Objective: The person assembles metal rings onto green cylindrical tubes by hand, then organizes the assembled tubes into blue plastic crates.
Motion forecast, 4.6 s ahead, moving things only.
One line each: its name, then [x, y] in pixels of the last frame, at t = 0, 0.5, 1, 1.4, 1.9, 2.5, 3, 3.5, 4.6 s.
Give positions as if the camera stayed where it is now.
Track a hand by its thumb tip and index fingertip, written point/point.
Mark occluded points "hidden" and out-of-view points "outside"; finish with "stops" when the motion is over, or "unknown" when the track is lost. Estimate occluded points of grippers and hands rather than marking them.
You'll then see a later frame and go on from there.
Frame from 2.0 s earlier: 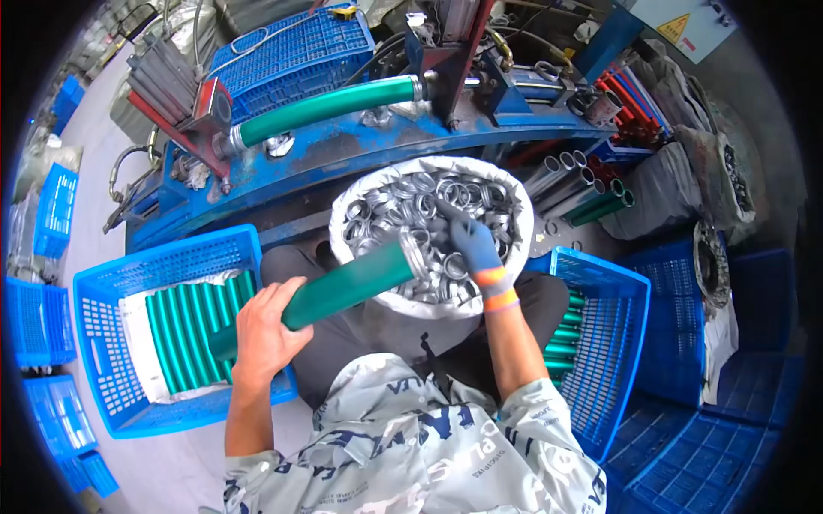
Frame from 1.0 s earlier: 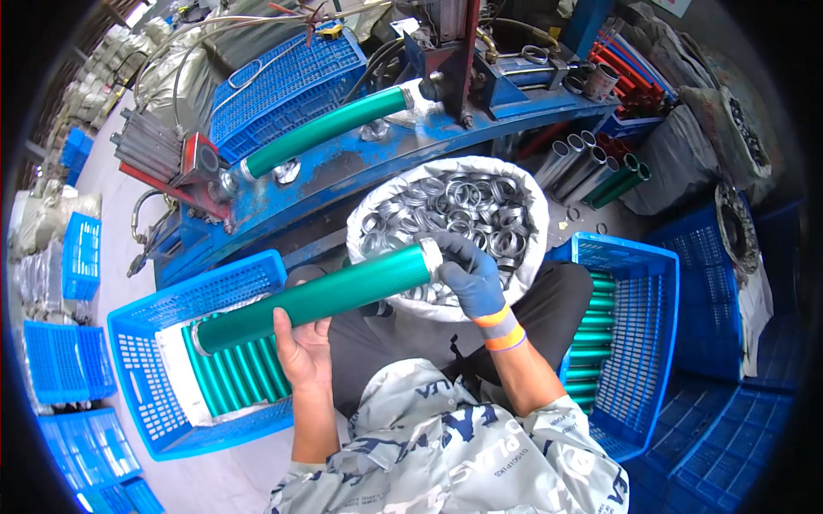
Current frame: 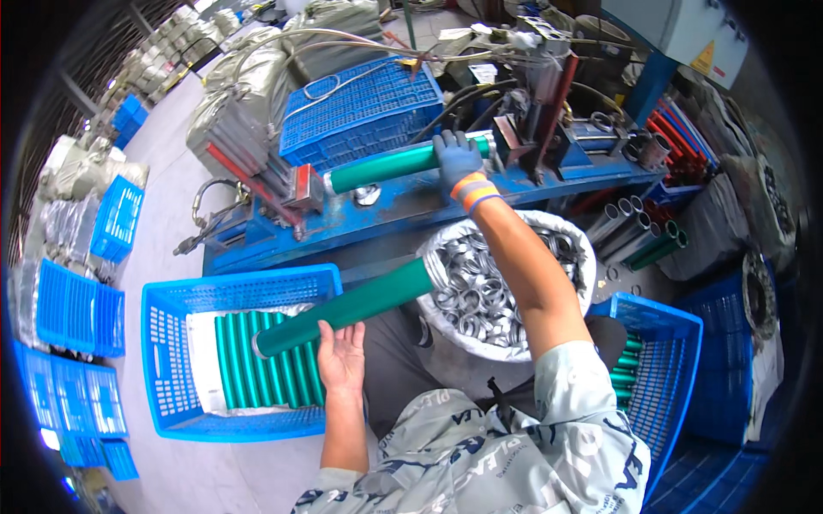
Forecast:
green tube: [405, 161] [476, 82] [713, 281] [707, 313] [631, 412] [605, 421] [598, 425] hidden hidden
green tube: [347, 310] [397, 237] [397, 172] [397, 173] [406, 169] stops
metal ring: [259, 344] [297, 258] [315, 198] [315, 199] hidden hidden hidden hidden hidden
metal ring: [435, 271] [495, 216] [481, 152] [481, 153] hidden hidden hidden hidden hidden
left hand: [318, 325]/[334, 311] [381, 241]/[387, 235] [389, 164]/[394, 171] [390, 165]/[399, 176] [368, 177]/[381, 186] [372, 287]/[355, 274] [392, 289]/[375, 274] [409, 304]/[394, 294] [353, 364]/[336, 374]
right hand: [443, 154]/[440, 143] [517, 169]/[532, 118] [657, 354]/[660, 321] [665, 361]/[676, 347] [605, 414]/[603, 424] [592, 412]/[582, 426] [567, 416]/[564, 420] [642, 326]/[639, 314] [517, 316]/[522, 281]

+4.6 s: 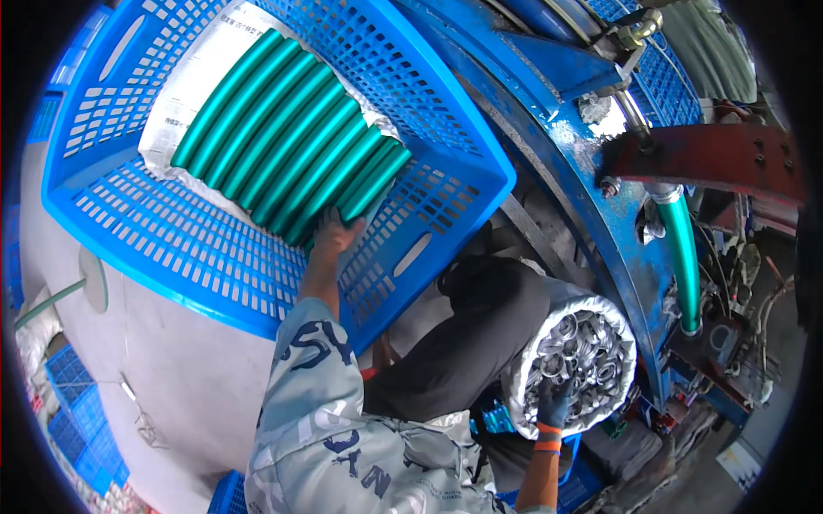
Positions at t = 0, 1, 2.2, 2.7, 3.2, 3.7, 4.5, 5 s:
green tube: [366, 193] [374, 203] [579, 414] [572, 400] [621, 459] [548, 475] [549, 462] [546, 462]
green tube: [352, 188] [351, 195] [602, 402] [594, 389] [580, 401] stops
metal ring: hidden hidden [572, 441] [584, 440] [576, 455] [576, 479] [580, 474] [579, 468]
left hand: [364, 223]/[331, 204] [381, 243]/[344, 211] [550, 413]/[610, 398] [555, 397]/[588, 402] [575, 478]/[623, 461] [521, 482]/[566, 469] [525, 466]/[568, 455] [521, 466]/[566, 455]
right hand: [545, 386]/[576, 371] [568, 374]/[575, 365] [581, 455]/[585, 438] [590, 453]/[592, 433] [585, 471]/[586, 435] [569, 497]/[593, 457] [566, 488]/[596, 459] [560, 484]/[590, 455]

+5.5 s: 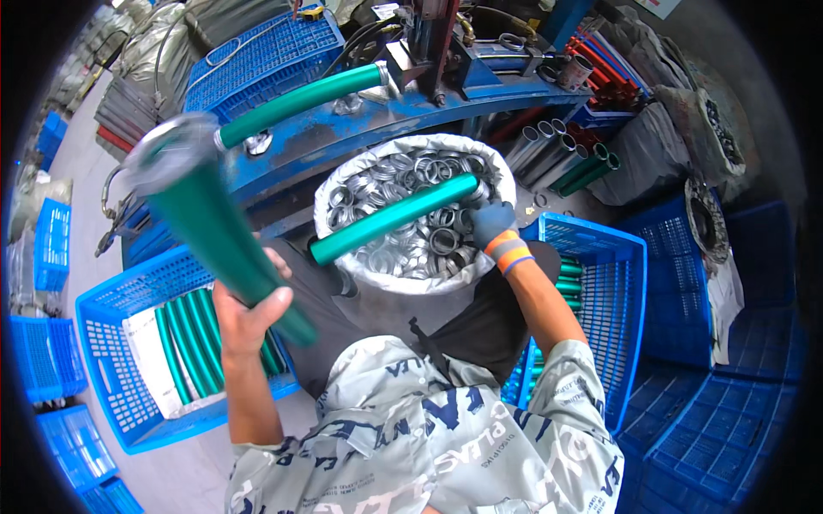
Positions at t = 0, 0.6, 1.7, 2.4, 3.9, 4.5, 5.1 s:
green tube: [301, 99] [301, 99] [301, 99] [277, 97] [620, 342] [545, 382] [554, 369]
green tube: [234, 251] [308, 272] [298, 245] [158, 223] [273, 81] [293, 93] [293, 93]
green tube: [393, 217] [393, 217] [393, 217] [393, 217] [393, 217] [426, 199] [432, 185]
metal ring: [219, 141] [219, 141] [219, 141] [211, 130] [681, 330] [579, 377] hidden
metal ring: [171, 152] [185, 297] [201, 294] [132, 223] hidden hidden hidden
metal ring: hidden [440, 256] [386, 210] [246, 214] hidden hidden hidden
left hand: [283, 293]/[261, 243] [261, 279]/[279, 257] [242, 265]/[268, 247] [203, 215]/[190, 209] [281, 96]/[288, 106] [381, 227]/[384, 195] [385, 217]/[382, 181]
right hand: [472, 228]/[474, 217] [442, 281]/[455, 201] [418, 227]/[419, 193] [328, 97]/[325, 63] [590, 350]/[596, 349] [525, 373]/[519, 386] [564, 321]/[567, 320]

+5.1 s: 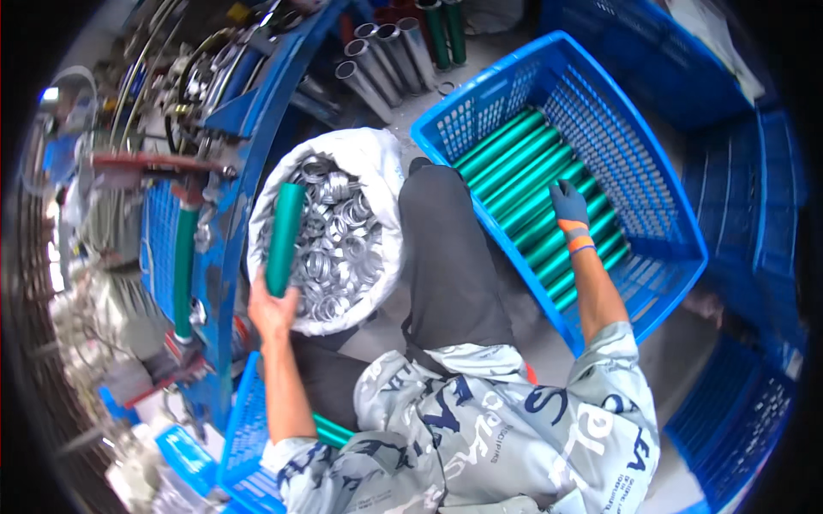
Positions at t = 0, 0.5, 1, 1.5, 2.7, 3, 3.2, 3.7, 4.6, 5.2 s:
green tube: [283, 244] [243, 380] [246, 387] [247, 390] [246, 403] [252, 407] [257, 408] [264, 404] [262, 404] [233, 413]
metal ring: hidden hidden hidden hidden [255, 332] [260, 343] [262, 349] [273, 340] [270, 336] [210, 465]
left hand: [288, 293]/[264, 273] [275, 397]/[246, 390] [275, 406]/[247, 395] [276, 410]/[246, 398] [269, 419]/[243, 402] [273, 421]/[247, 403] [277, 422]/[251, 403] [282, 415]/[256, 395] [284, 417]/[262, 398] [232, 429]/[230, 407]
right hand: [545, 193]/[551, 185] [316, 291]/[308, 276] [319, 277]/[325, 260] [303, 277]/[317, 257] [284, 280]/[272, 251] [278, 360]/[241, 316] [277, 370]/[248, 332] [281, 352]/[260, 326] [291, 301]/[282, 281] [278, 298]/[272, 299]

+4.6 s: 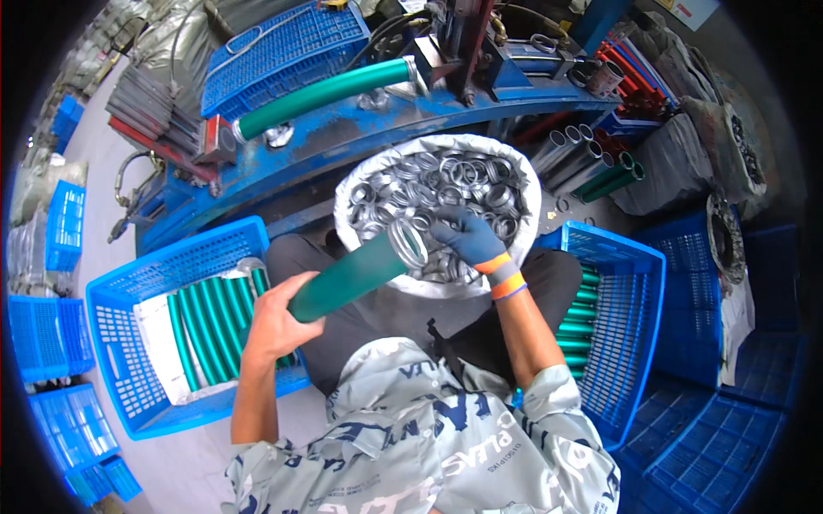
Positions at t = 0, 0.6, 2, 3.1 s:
green tube: [324, 91] [324, 91] [321, 83] [710, 247]
green tube: [334, 288] [303, 268] [266, 224] [309, 95]
metal ring: [238, 131] [238, 131] [237, 115] [783, 151]
metal ring: [408, 243] [172, 283] [174, 269] [218, 139]
metal ring: hidden [455, 229] [372, 184] [402, 66]
left hand: [322, 316]/[318, 277] [260, 276]/[277, 250] [243, 234]/[263, 221] [308, 86]/[318, 98]
right hand: [438, 237]/[436, 213] [485, 238]/[448, 223] [371, 81]/[366, 48] [646, 302]/[664, 284]

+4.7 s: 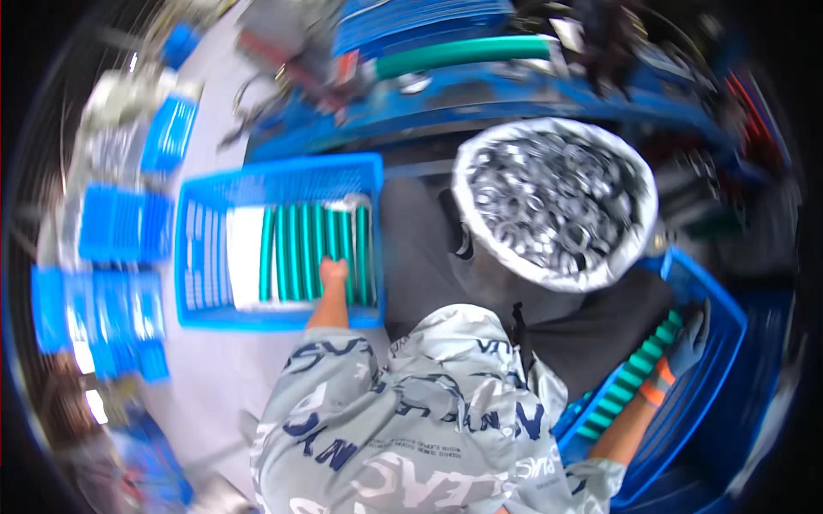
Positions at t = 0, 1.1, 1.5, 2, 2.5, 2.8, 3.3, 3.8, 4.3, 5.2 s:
green tube: hidden hidden hidden hidden [350, 241] [330, 221] [512, 221] [538, 205] [472, 225] [454, 236]
green tube: hidden hidden hidden hidden [326, 238] [297, 210] [511, 187] [537, 183] [556, 209] [556, 209]
metal ring: hidden hidden hidden hidden hidden hidden [631, 259] [606, 270] [586, 253] [573, 242]
left hand: [336, 258]/[324, 256] [284, 264]/[258, 261] [289, 259]/[282, 259] [320, 260]/[292, 253] [346, 256]/[315, 243] [334, 260]/[298, 220] [496, 239]/[525, 167] [527, 215]/[528, 168] [444, 244]/[461, 202] [431, 251]/[458, 210]
right hand: [687, 320]/[690, 305] [548, 251]/[556, 220] [556, 255]/[565, 233] [554, 252]/[568, 226] [562, 246]/[573, 232] [541, 264]/[549, 249] [651, 271]/[634, 247] [626, 269]/[609, 248] [605, 272]/[593, 226] [576, 261]/[579, 213]

